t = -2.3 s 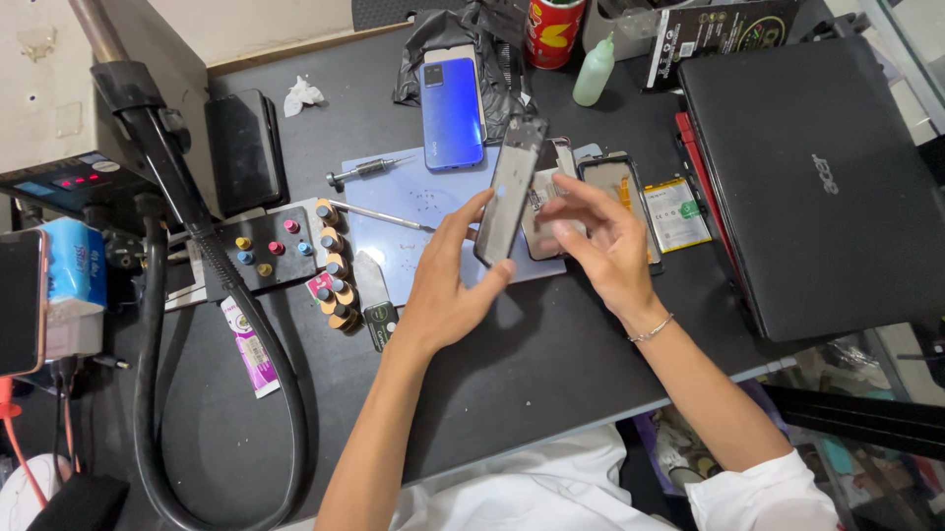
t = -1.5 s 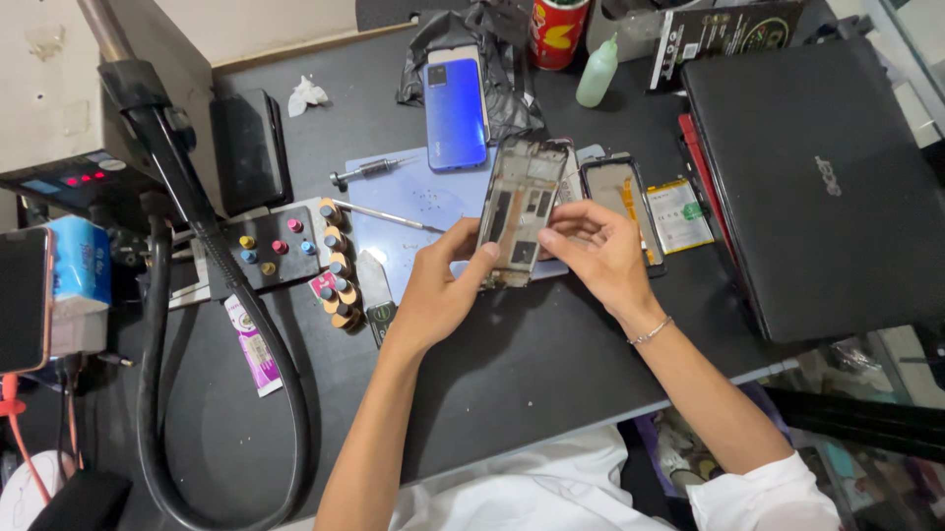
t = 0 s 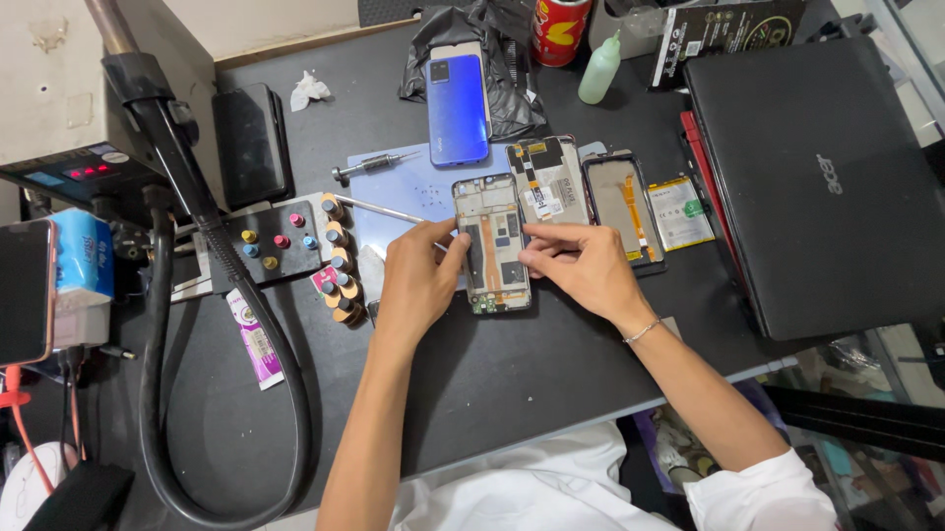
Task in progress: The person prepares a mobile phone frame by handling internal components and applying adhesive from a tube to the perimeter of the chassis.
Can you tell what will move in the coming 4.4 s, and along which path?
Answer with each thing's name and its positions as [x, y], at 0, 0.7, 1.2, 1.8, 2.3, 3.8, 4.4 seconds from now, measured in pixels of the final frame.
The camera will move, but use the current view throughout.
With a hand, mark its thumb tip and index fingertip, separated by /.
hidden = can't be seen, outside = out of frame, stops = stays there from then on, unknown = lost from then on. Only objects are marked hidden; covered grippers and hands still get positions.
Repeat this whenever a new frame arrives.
left hand: [465, 238]/[461, 219] [467, 240]/[459, 229] [459, 242]/[457, 231] [422, 243]/[426, 223] [413, 236]/[416, 227] [407, 248]/[414, 239] [408, 236]/[408, 230]
right hand: [529, 257]/[526, 227] [521, 262]/[524, 250] [521, 268]/[525, 248] [515, 313]/[513, 259] stops

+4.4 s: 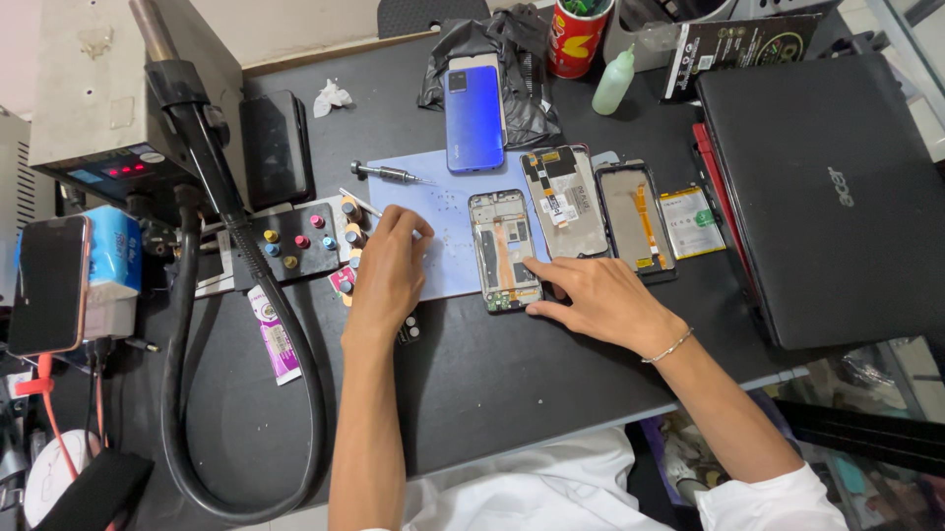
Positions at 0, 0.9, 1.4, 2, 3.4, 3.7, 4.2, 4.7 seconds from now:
grey phone chassis frame: [505, 251] [505, 251] [508, 245] [533, 244] [536, 304] [540, 304] [542, 300] [551, 271]
left hand: [424, 238]/[424, 232] [423, 212]/[416, 226] [488, 254]/[473, 271] [537, 304]/[514, 308] [523, 255]/[510, 230] [524, 252]/[510, 233] [505, 242]/[499, 233] [465, 232]/[444, 259]
right hand: [531, 311]/[524, 260] [531, 305]/[542, 286] [527, 310]/[540, 284] [553, 264]/[541, 216] [551, 265]/[509, 247] [554, 260]/[507, 247] [554, 258]/[509, 245] [575, 224]/[519, 224]

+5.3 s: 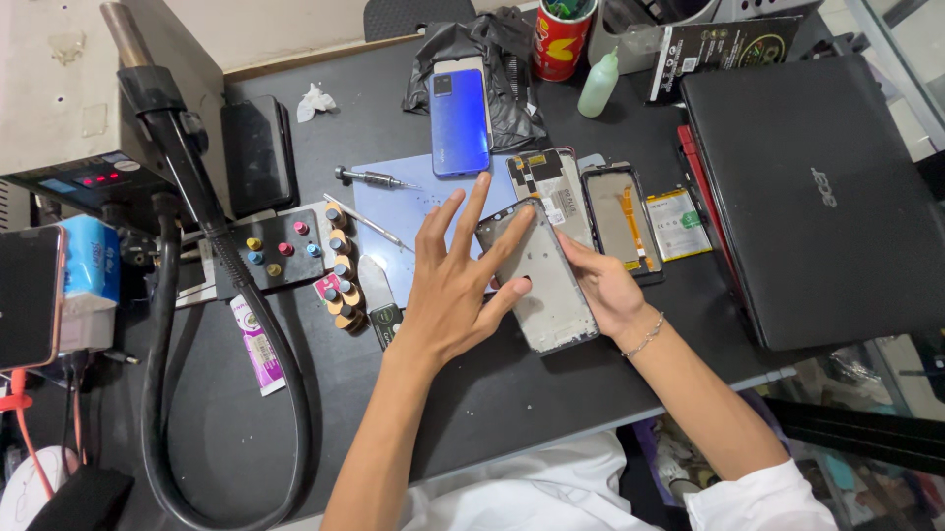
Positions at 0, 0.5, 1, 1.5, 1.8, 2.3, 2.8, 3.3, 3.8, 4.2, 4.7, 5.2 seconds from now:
grey phone chassis frame: [537, 277] [535, 281] [530, 283] [522, 297] [521, 298] [521, 305] [522, 308] stops
left hand: [531, 282]/[531, 215] [533, 291]/[543, 238] [518, 273]/[523, 217] [517, 267]/[499, 227] [516, 264]/[498, 236] [506, 259]/[499, 235] [505, 254]/[508, 240] [500, 257]/[505, 243] [502, 267]/[500, 250] [497, 261]/[504, 246] [501, 266]/[503, 248] [503, 272]/[501, 250]
right hand: [565, 238]/[528, 224] [561, 247]/[532, 228] [556, 251]/[525, 228] [543, 267]/[510, 250] [539, 269]/[502, 253] [536, 274]/[498, 260] [536, 275]/[491, 264] [533, 276]/[493, 270] stops

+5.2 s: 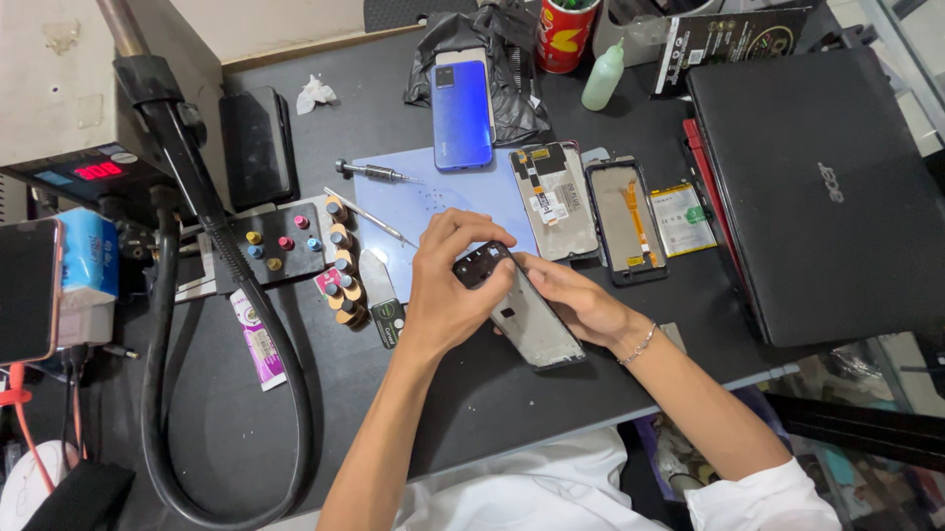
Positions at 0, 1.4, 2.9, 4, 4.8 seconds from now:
left hand: [505, 265]/[503, 243] [503, 273]/[498, 250] [498, 253]/[501, 244] [480, 237]/[473, 238] [481, 228]/[468, 242]
right hand: [534, 275]/[494, 263] [530, 276]/[492, 268] [539, 267]/[490, 269] [537, 256]/[485, 270] [533, 261]/[484, 263]

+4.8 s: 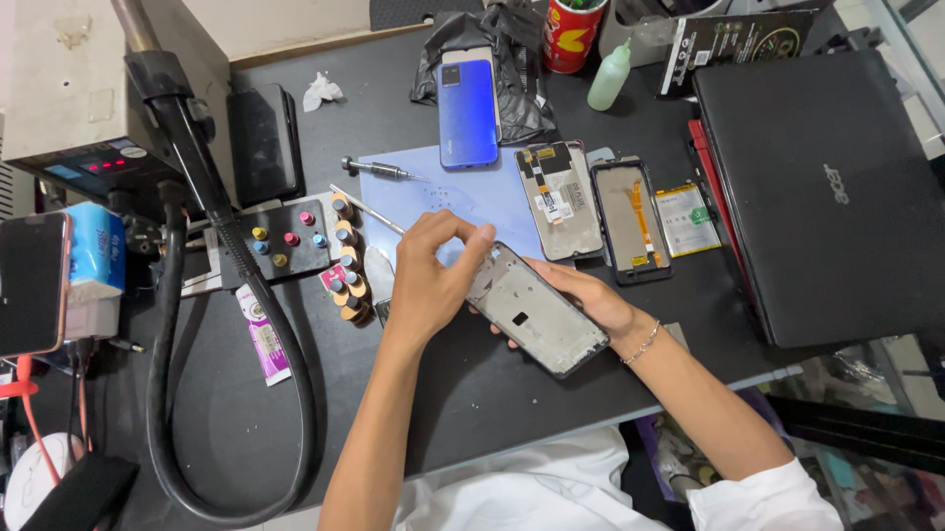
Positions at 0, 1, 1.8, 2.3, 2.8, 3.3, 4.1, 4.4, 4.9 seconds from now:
grey phone chassis frame: [534, 308] [503, 270] [498, 253] [484, 249] [493, 253] [505, 252] [510, 248] stops
left hand: [490, 231]/[477, 245] [459, 221]/[455, 221] [463, 227]/[458, 224] [447, 220]/[445, 217] [460, 224]/[454, 219] [474, 229]/[467, 222] [484, 251]/[481, 246] stops
right hand: [541, 265]/[491, 265] [533, 262]/[512, 236] [529, 299]/[516, 222] [532, 291]/[509, 253] [533, 276]/[512, 257] [535, 268]/[519, 244] [539, 265]/[528, 239] stops

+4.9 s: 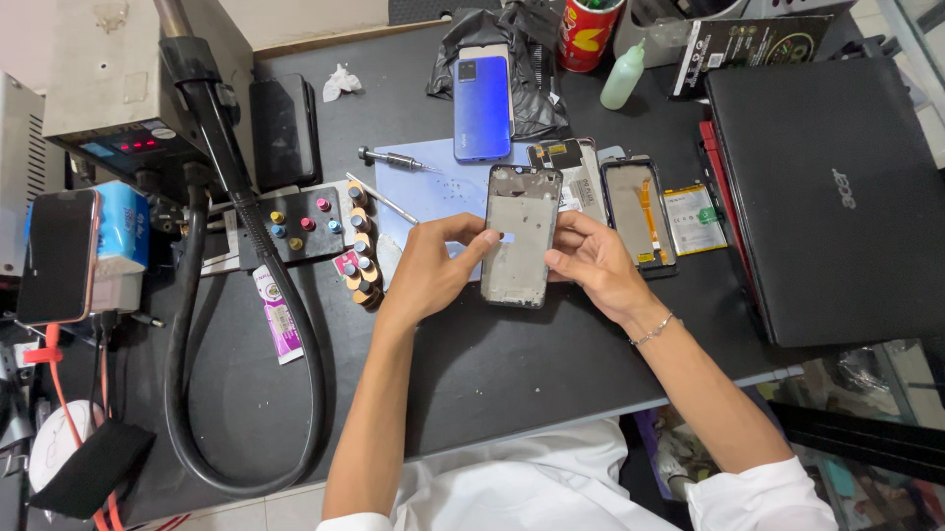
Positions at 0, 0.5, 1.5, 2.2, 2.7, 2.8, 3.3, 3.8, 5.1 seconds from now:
grey phone chassis frame: [521, 236] [519, 235] [511, 242] [500, 238] [498, 238] [498, 239] [508, 245] [511, 247] [498, 253]
purple and white adhesive tube: [278, 314] [278, 314] [278, 314] [278, 314] [278, 314] [278, 314] [278, 314] [271, 304] [381, 290]
left hand: [493, 235]/[491, 234] [491, 237]/[487, 234] [481, 251]/[478, 240] [468, 248]/[470, 238] [422, 239]/[418, 248] [400, 250]/[396, 247] [273, 287]/[235, 279] [288, 291]/[256, 289] [408, 283]/[370, 238]
right hand: [548, 254]/[539, 230] [548, 254]/[540, 228] [539, 259]/[537, 226] [533, 284]/[530, 215] [529, 287]/[526, 219] [530, 286]/[526, 219] [536, 289]/[539, 224] [539, 291]/[538, 229] [515, 266]/[511, 234]

